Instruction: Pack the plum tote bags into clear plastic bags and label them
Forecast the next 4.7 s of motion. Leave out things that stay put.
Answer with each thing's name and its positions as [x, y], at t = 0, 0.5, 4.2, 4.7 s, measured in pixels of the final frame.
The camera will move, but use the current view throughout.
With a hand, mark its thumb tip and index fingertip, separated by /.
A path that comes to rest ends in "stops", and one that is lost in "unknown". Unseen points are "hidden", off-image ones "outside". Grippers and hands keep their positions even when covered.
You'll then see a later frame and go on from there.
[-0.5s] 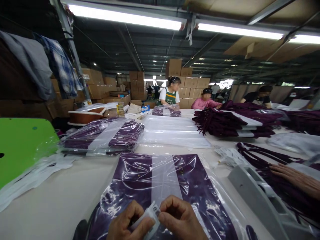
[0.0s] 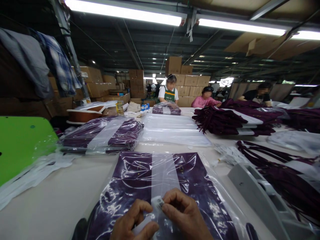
short white label backing strip: [148, 227] [148, 235] hidden [147, 231]
small white barcode sticker: [158, 203] [162, 198] [135, 171] [135, 171]
right hand: [163, 206]/[165, 209] [168, 199]/[170, 205] [149, 193]/[151, 195] [155, 232]/[154, 216]

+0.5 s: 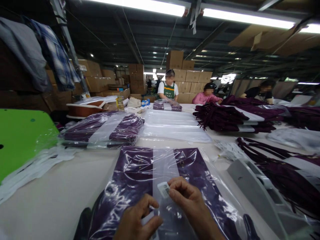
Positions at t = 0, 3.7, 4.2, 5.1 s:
short white label backing strip: [150, 223] hidden [150, 220] [155, 214]
small white barcode sticker: [164, 190] [138, 165] stops
right hand: [170, 191]/[172, 197] [152, 185]/[154, 187] [159, 221]/[156, 206] [154, 222]/[155, 196]

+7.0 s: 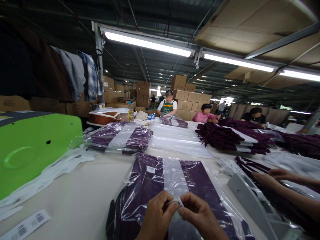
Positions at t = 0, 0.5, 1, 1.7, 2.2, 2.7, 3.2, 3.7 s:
short white label backing strip: [175, 203] [181, 209] [183, 212] [184, 213] [187, 219] [189, 210] outside [42, 239]
left hand: [174, 202]/[172, 210] [177, 207]/[179, 211] [178, 209]/[181, 213] [177, 208]/[182, 202] [180, 222]/[187, 200] [184, 225]/[186, 209] outside outside/[36, 226]
right hand: [179, 209]/[179, 206] [188, 219]/[185, 209] [191, 223]/[188, 215] [191, 215]/[187, 210] [200, 212]/[194, 204] [198, 212]/[196, 203] outside/[139, 224] [171, 214]/[169, 197]

